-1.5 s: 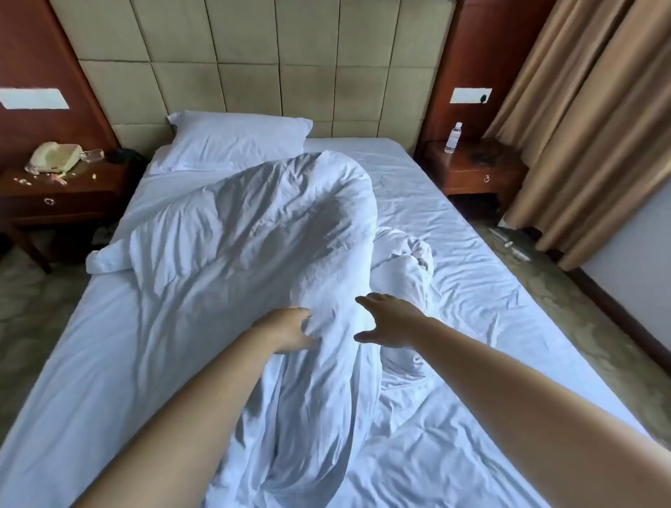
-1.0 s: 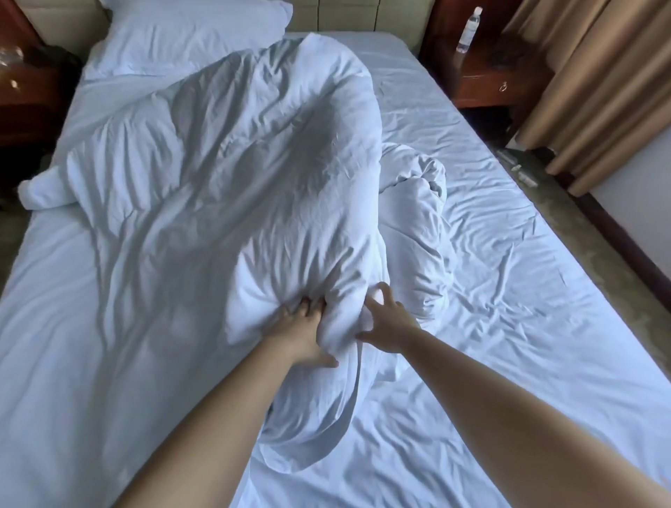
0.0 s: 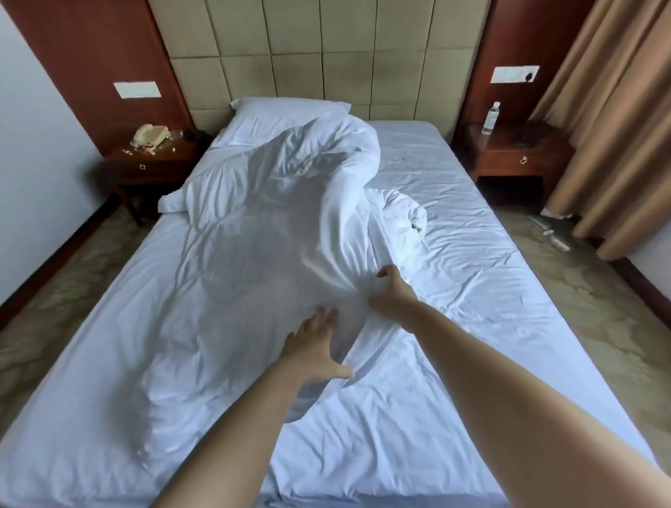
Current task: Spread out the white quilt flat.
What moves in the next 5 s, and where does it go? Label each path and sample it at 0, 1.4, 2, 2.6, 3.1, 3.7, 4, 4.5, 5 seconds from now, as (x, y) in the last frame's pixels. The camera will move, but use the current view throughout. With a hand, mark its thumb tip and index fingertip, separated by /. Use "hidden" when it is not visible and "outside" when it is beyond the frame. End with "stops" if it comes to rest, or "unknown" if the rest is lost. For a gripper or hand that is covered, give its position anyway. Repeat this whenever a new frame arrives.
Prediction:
white quilt: (278, 251) (279, 282) (315, 293) (321, 284) (312, 273) (316, 256) (316, 256) (311, 243) (327, 246)
left hand: (353, 372)/(332, 303) (313, 474)/(322, 454) outside outside (357, 411)/(359, 392) (413, 296)/(425, 292) (429, 257)/(433, 242) (374, 255)/(379, 232) (378, 269)/(385, 255)
right hand: (372, 288)/(377, 277) (375, 423)/(373, 419) outside outside/(482, 491) (408, 402)/(423, 373) (460, 299)/(451, 290) (443, 275)/(441, 259) (414, 258)/(406, 233) (453, 273)/(443, 263)

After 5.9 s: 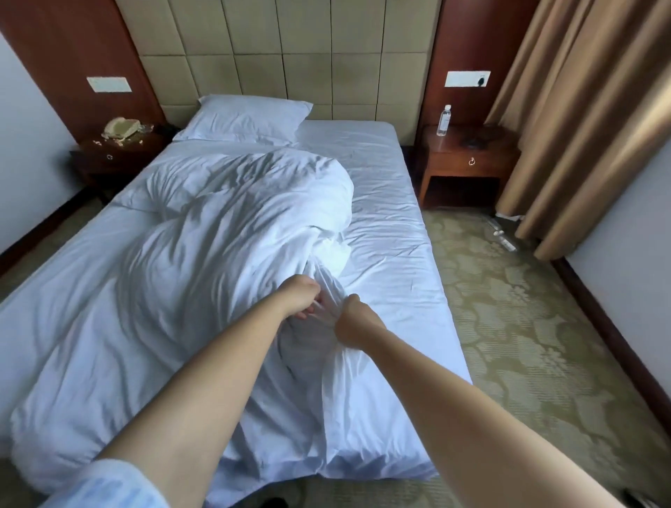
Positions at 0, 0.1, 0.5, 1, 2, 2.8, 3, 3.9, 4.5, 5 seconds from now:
white quilt: (231, 267) (238, 276) (268, 274) (260, 254) (337, 267) (329, 255) (322, 245) (273, 224) (300, 219) (307, 214)
left hand: (314, 290)/(325, 298) (341, 297)/(350, 305) (397, 319)/(385, 327) (336, 334)/(339, 328) (430, 343)/(438, 329) (409, 293)/(385, 261) (411, 294)/(377, 261) (319, 265)/(318, 261) (357, 245)/(348, 232) (376, 230)/(367, 211)
right hand: (345, 321)/(350, 310) (378, 331)/(380, 320) (409, 350)/(406, 339) (372, 321)/(347, 287) (429, 305)/(412, 311) (423, 291)/(405, 283) (403, 270)/(401, 275) (339, 223)/(342, 234) (374, 221)/(370, 235) (385, 228)/(381, 243)

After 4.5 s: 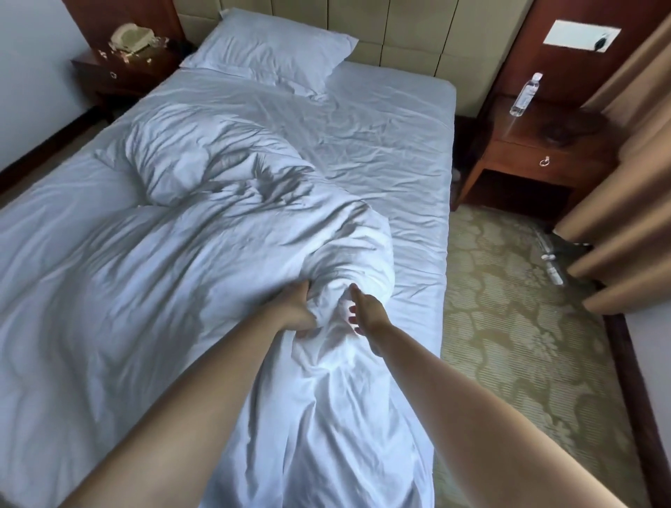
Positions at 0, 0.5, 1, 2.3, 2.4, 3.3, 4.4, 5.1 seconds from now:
white quilt: (231, 278) (258, 256) (255, 244) (246, 276) (254, 281) (406, 412) (349, 283) (246, 258)
left hand: (310, 330)/(314, 288) (359, 289)/(358, 251) (324, 258)/(326, 260) (325, 317)/(321, 283) (343, 336)/(329, 299) (518, 478)/(438, 401) (381, 315)/(351, 277) (272, 279)/(267, 271)
right hand: (353, 284)/(344, 298) (376, 281)/(367, 297) (350, 273)/(352, 269) (347, 322)/(370, 313) (351, 338)/(376, 329) (446, 392)/(449, 400) (432, 338)/(401, 292) (330, 280)/(298, 259)

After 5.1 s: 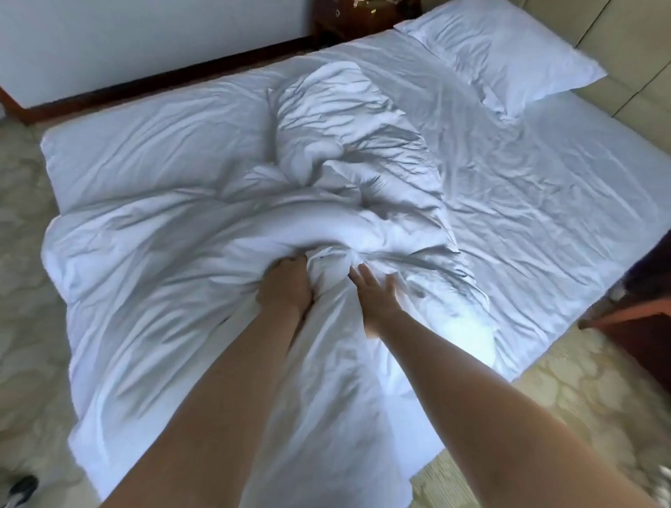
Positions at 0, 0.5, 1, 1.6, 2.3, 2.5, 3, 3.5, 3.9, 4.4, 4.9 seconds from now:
white quilt: (283, 241) (323, 287) (378, 358) (340, 282) (348, 183) (316, 185) (290, 215) (291, 249) (299, 277) (312, 293) (309, 294)
left hand: (298, 275)/(302, 263) (334, 357)/(331, 303) (455, 433)/(433, 362) (384, 360)/(412, 300) (361, 257)/(332, 150) (320, 232)/(288, 137) (312, 263)/(308, 212) (355, 314)/(346, 260) (387, 387)/(381, 338) (428, 446)/(386, 423) (394, 485)/(382, 429)
right hand: (354, 314)/(340, 271) (385, 378)/(380, 318) (461, 443)/(462, 373) (417, 385)/(460, 330) (443, 88)/(419, 51) (377, 148)/(363, 113) (348, 234)/(353, 201) (395, 293)/(401, 251) (440, 375)/(424, 345) (411, 393)/(415, 409) (430, 399)/(430, 414)

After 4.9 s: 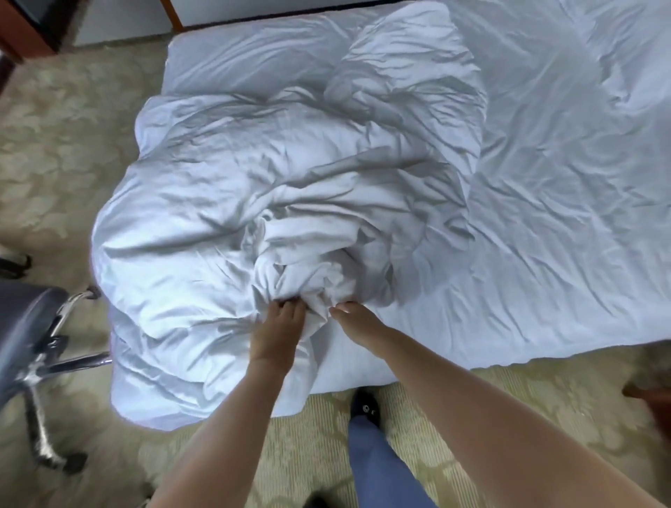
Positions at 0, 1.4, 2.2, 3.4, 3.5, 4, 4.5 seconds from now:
white quilt: (294, 204) (303, 199) (303, 199) (303, 199) (303, 199) (303, 199) (312, 179)
left hand: (274, 361)/(288, 319) (144, 507)/(200, 439) outside/(34, 368) (69, 130)/(100, 131) (71, 119)/(102, 120) (126, 79)/(152, 84) (198, 103)/(210, 102)
right hand: (333, 310)/(330, 324) (276, 446)/(275, 389) (82, 389)/(87, 330) (111, 144)/(129, 123) (112, 133)/(130, 114) (163, 100)/(180, 89) (199, 122)/(221, 122)

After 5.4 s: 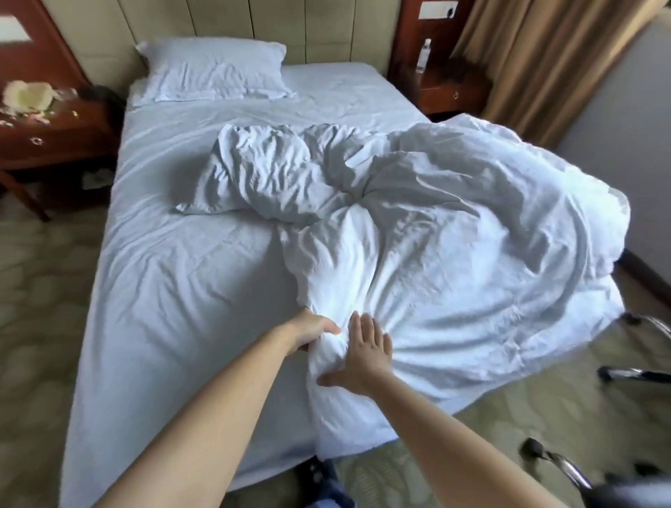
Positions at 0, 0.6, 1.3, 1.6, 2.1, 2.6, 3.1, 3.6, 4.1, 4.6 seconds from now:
white quilt: (419, 230) (403, 232) (335, 258) (286, 281) (250, 282) (223, 280) (281, 279) (281, 279) (281, 279) (256, 260)
left hand: (339, 328)/(326, 319) (298, 378)/(298, 378) (86, 426)/(82, 436) outside outside outside (18, 307)/(55, 302) (106, 234)/(132, 242) (167, 224)/(185, 238) (175, 212)/(177, 215)
right hand: (317, 377)/(360, 308) (286, 402)/(332, 355) (93, 503)/(113, 467) outside outside outside (7, 352)/(62, 329) (105, 271)/(146, 264) (138, 245)/(177, 248) (143, 235)/(183, 240)

